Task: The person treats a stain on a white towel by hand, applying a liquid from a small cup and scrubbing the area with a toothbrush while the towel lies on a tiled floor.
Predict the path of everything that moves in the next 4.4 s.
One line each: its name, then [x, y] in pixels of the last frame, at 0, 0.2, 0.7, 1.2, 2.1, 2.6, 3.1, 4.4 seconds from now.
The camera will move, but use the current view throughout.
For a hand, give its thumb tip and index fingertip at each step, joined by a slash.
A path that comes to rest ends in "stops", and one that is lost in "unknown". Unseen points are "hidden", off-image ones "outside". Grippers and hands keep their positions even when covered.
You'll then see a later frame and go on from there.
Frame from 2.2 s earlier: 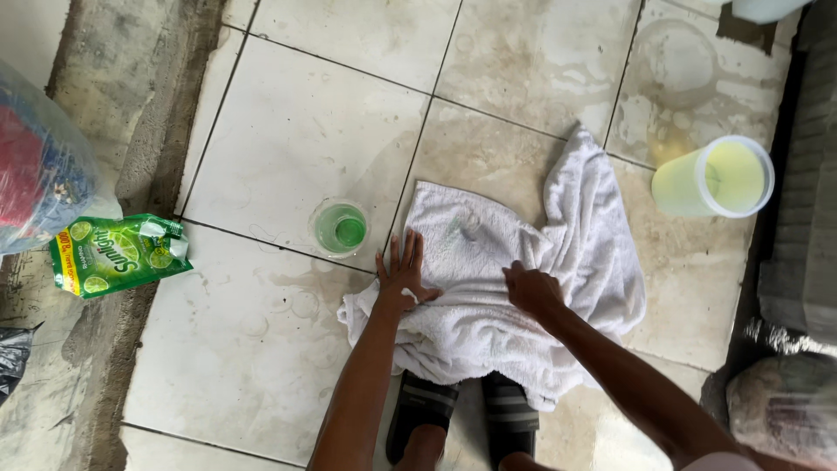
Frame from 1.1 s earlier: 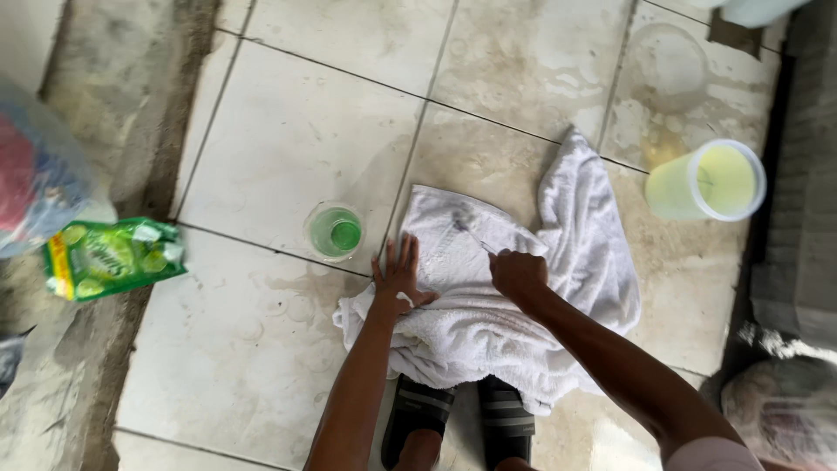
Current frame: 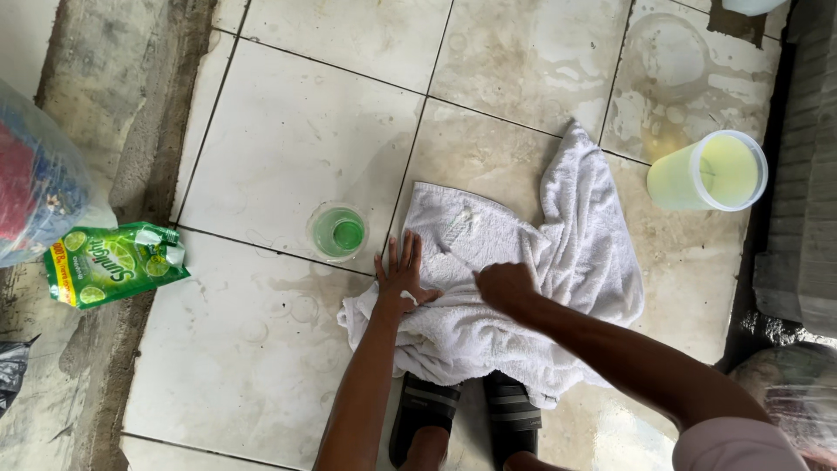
toothbrush: [464, 263] [484, 244] [490, 234] [470, 256] [488, 236] [472, 261] [485, 249] [468, 256]
left hand: [444, 293]/[419, 236] [443, 294]/[418, 237] [443, 293]/[417, 236] [442, 292]/[418, 236] [428, 270]/[420, 228] [443, 297]/[418, 230] [437, 285]/[415, 231] [424, 259]/[417, 226]
right hand: [479, 285]/[495, 293] [497, 267]/[507, 276] [509, 263]/[517, 267] [485, 280]/[499, 287] [509, 261]/[518, 266] [486, 284]/[498, 291] [494, 260]/[508, 273] [477, 271]/[495, 283]

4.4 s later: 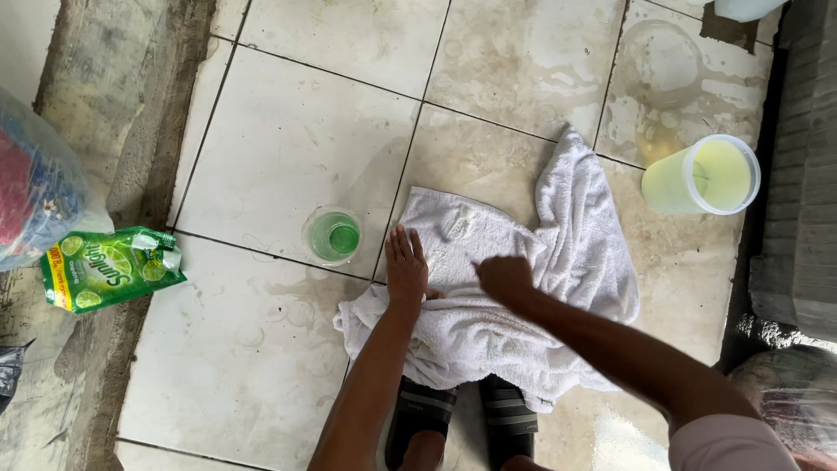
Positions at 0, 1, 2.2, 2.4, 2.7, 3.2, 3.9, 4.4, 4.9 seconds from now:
toothbrush: [467, 258] [469, 222] [467, 230] [456, 263] [463, 248] [460, 258] [457, 261] [473, 244] [481, 227]
left hand: [422, 261]/[415, 228] [421, 259]/[415, 227] [424, 273]/[416, 227] [421, 271]/[416, 228] [422, 266]/[415, 227] [421, 273]/[415, 229] [433, 296]/[414, 233] [427, 276]/[415, 228] [432, 290]/[415, 229]
right hand: [476, 272]/[494, 285] [478, 248]/[472, 224] [480, 261]/[471, 230] [471, 296]/[457, 263] [475, 279]/[467, 247] [477, 295]/[460, 260] [470, 294]/[457, 263] [484, 283]/[475, 253] [482, 255]/[481, 233]

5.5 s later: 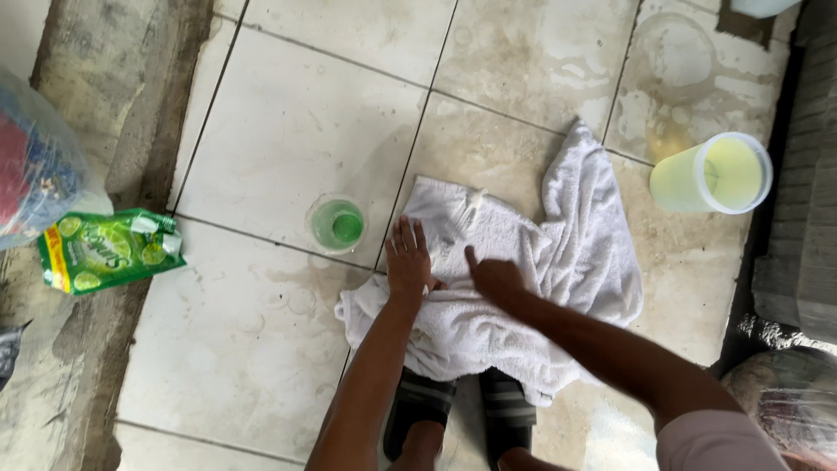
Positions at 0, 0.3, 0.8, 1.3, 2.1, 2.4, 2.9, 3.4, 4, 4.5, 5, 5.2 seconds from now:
toothbrush: [466, 253] [467, 253] [471, 247] [482, 240] [494, 232] [482, 239] [485, 230] [463, 279] [484, 234] [462, 259] [455, 273] [481, 223]
left hand: [437, 288]/[418, 221] [434, 282]/[419, 220] [437, 287]/[417, 223] [425, 271]/[418, 221] [410, 247]/[413, 218] [412, 247]/[413, 213] [415, 258]/[413, 216] [413, 259]/[413, 218] [414, 252]/[414, 214] [419, 268]/[413, 221] [416, 259]/[413, 219] [413, 255]/[413, 218]
right hand: [479, 281]/[469, 253] [474, 285]/[470, 257] [483, 276]/[476, 247] [495, 261]/[486, 240] [505, 263]/[497, 236] [495, 276]/[493, 258] [496, 259]/[488, 239] [453, 277]/[477, 317] [499, 264]/[491, 241] [475, 289]/[462, 260] [470, 301]/[455, 273] [491, 248]/[486, 227]

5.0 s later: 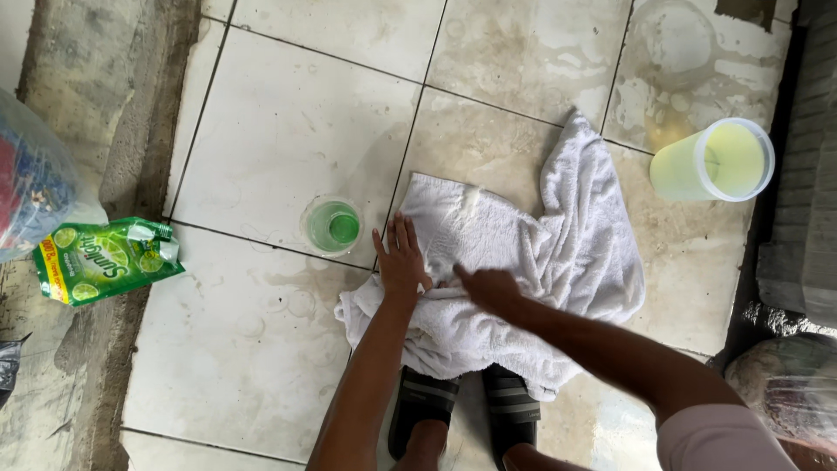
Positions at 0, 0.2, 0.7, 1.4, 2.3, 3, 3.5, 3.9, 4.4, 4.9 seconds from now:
toothbrush: [455, 268] [480, 217] [465, 247] [490, 210] [480, 227] [489, 214] [491, 196] [491, 183] [482, 218] [470, 264]
right hand: [471, 297]/[455, 268] [491, 242]/[485, 221] [464, 260]/[481, 271] [501, 226]/[497, 220] [484, 248]/[484, 241] [498, 232]/[493, 223] [489, 214]/[498, 205] [494, 204]/[501, 187] [491, 238]/[482, 220] [478, 285]/[477, 277]

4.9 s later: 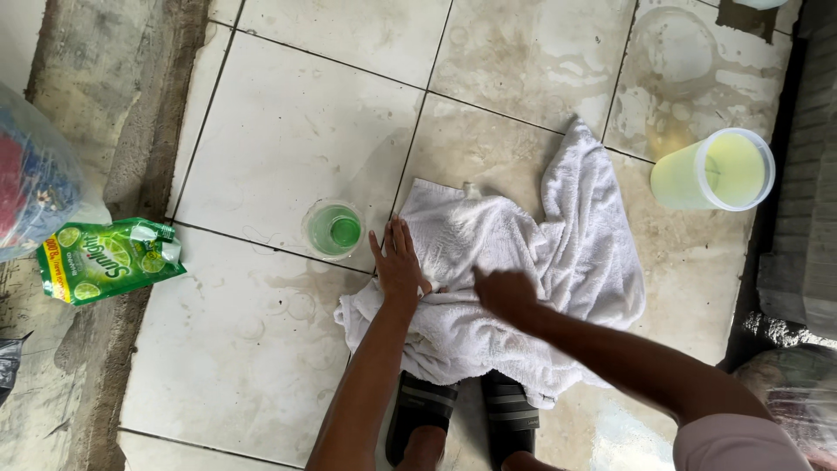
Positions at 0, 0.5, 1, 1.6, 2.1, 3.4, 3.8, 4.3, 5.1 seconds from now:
toothbrush: [471, 270] [466, 278] [488, 235] [466, 270] [461, 284] [471, 244] [456, 265] [470, 247] [466, 274]
right hand: [479, 290]/[478, 283] [471, 295]/[475, 292] [496, 254]/[494, 241] [471, 288]/[470, 282] [470, 303]/[472, 296] [487, 268]/[473, 243] [469, 287]/[458, 269] [476, 265]/[481, 267] [475, 275]/[490, 283]

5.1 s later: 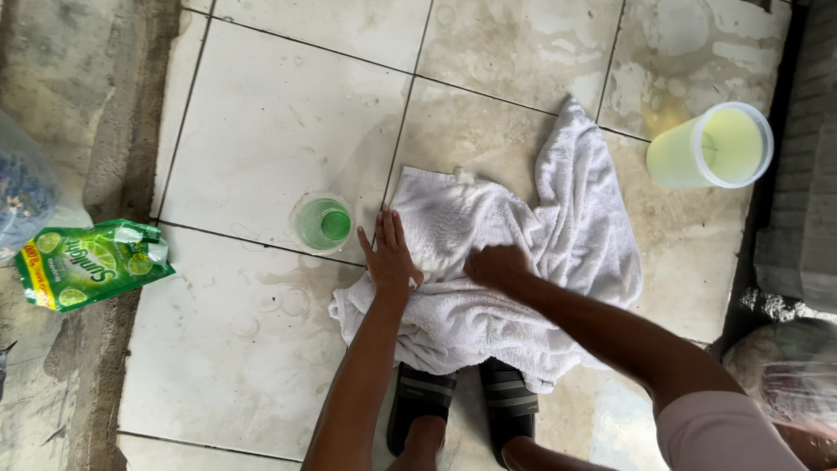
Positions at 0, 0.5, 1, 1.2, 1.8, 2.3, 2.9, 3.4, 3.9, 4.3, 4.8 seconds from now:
toothbrush: [460, 263] [467, 226] [458, 258] [466, 252] [462, 262] [453, 276] [476, 219] [450, 282] [454, 275] [459, 278] [474, 231]
left hand: [404, 256]/[398, 209] [403, 256]/[398, 210] [399, 257]/[396, 210] [400, 253]/[397, 209] [402, 256]/[398, 211] [409, 261]/[399, 211] [403, 250]/[396, 208] [425, 315]/[426, 293] [393, 280]/[386, 267] [391, 274]/[391, 272] [390, 274]/[392, 270]
right hand: [469, 264]/[486, 271] [475, 235]/[492, 241] [467, 270]/[480, 276] [476, 262]/[489, 266] [473, 279]/[484, 275] [463, 290]/[476, 288] [487, 230]/[500, 235] [461, 289]/[479, 294] [468, 278]/[483, 281] [475, 287]/[484, 287] [485, 244]/[492, 245]

